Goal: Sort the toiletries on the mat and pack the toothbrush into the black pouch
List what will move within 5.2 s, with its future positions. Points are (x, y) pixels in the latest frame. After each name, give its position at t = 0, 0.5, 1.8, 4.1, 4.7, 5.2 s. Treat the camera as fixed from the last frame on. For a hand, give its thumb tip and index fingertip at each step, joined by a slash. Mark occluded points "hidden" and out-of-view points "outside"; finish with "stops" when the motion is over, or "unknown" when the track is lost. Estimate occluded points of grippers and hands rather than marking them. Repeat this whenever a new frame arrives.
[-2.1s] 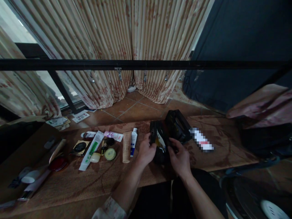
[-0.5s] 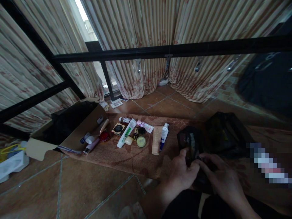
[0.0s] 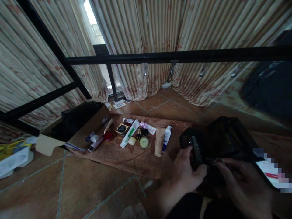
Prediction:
blue toothbrush: hidden hidden hidden hidden (100, 133) (126, 131)
white bottle with silver cap: (93, 137) (93, 137) (100, 141) (115, 149) stops
left hand: (206, 168)/(195, 148) (201, 170)/(204, 158) (102, 140)/(97, 138) (106, 134)/(102, 140) (95, 136)/(96, 134) (112, 148)/(112, 145)

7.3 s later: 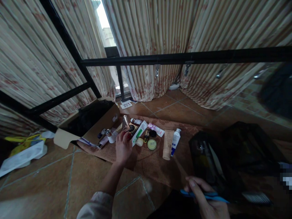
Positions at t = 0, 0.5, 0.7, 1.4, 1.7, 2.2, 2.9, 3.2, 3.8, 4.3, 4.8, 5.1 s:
blue toothbrush: (219, 197) (222, 199) (223, 199) (224, 200) (225, 201) (245, 204) (262, 167) (262, 168) (228, 159) (216, 158) hidden hidden
left hand: (130, 140)/(129, 133) (125, 139)/(127, 137) (125, 137)/(126, 132) (119, 124)/(117, 120) (118, 126)/(115, 128) (116, 130)/(110, 131) (220, 167)/(221, 161) (219, 168)/(211, 172) (214, 169)/(213, 174) (217, 172)/(219, 173) (214, 168)/(207, 151) (218, 167)/(202, 150)
right hand: (190, 182)/(188, 186) (192, 183)/(189, 186) (193, 184)/(190, 186) (193, 183)/(189, 186) (195, 184)/(191, 187) (212, 184)/(206, 177) (238, 160)/(231, 158) (243, 162)/(237, 164) (222, 161)/(221, 164) (219, 164)/(220, 164) (233, 156)/(232, 151) (220, 162)/(225, 145)

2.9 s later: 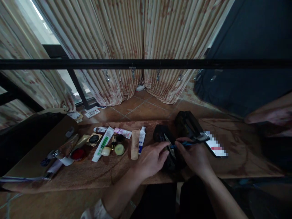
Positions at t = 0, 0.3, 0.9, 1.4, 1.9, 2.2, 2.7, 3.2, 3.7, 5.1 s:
blue toothbrush: (189, 143) (190, 144) (175, 144) (168, 146) hidden hidden hidden hidden hidden hidden
left hand: (167, 153)/(169, 147) (168, 153)/(165, 159) (165, 156)/(166, 160) (167, 157)/(170, 158) (165, 155)/(160, 142) (169, 152)/(159, 143) (165, 150)/(163, 148) (165, 179)/(157, 153) (163, 163)/(155, 145) (163, 161)/(158, 156)
right hand: (177, 143)/(175, 143) (180, 143)/(179, 146) (171, 147)/(172, 149) (170, 150)/(172, 149) (175, 140)/(176, 137) (172, 147)/(173, 133) (172, 136)/(172, 127) (176, 131)/(171, 134) (175, 133)/(171, 135) (166, 160)/(174, 163)

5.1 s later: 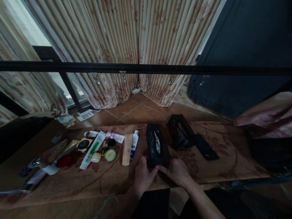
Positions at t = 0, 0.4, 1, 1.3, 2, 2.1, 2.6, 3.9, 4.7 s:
left hand: (155, 166)/(150, 161) (154, 165)/(151, 162) (155, 164)/(151, 163) (153, 163)/(151, 165) (151, 163)/(151, 165) (152, 163)/(151, 166) (151, 163)/(153, 166) (152, 163)/(149, 168) (153, 163)/(150, 168)
right hand: (158, 165)/(167, 169) (158, 161)/(167, 169) stops

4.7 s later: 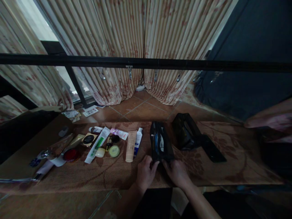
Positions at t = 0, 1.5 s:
left hand: (156, 161)/(153, 166) (159, 163)/(154, 151)
right hand: (163, 159)/(167, 169) (167, 166)/(169, 165)

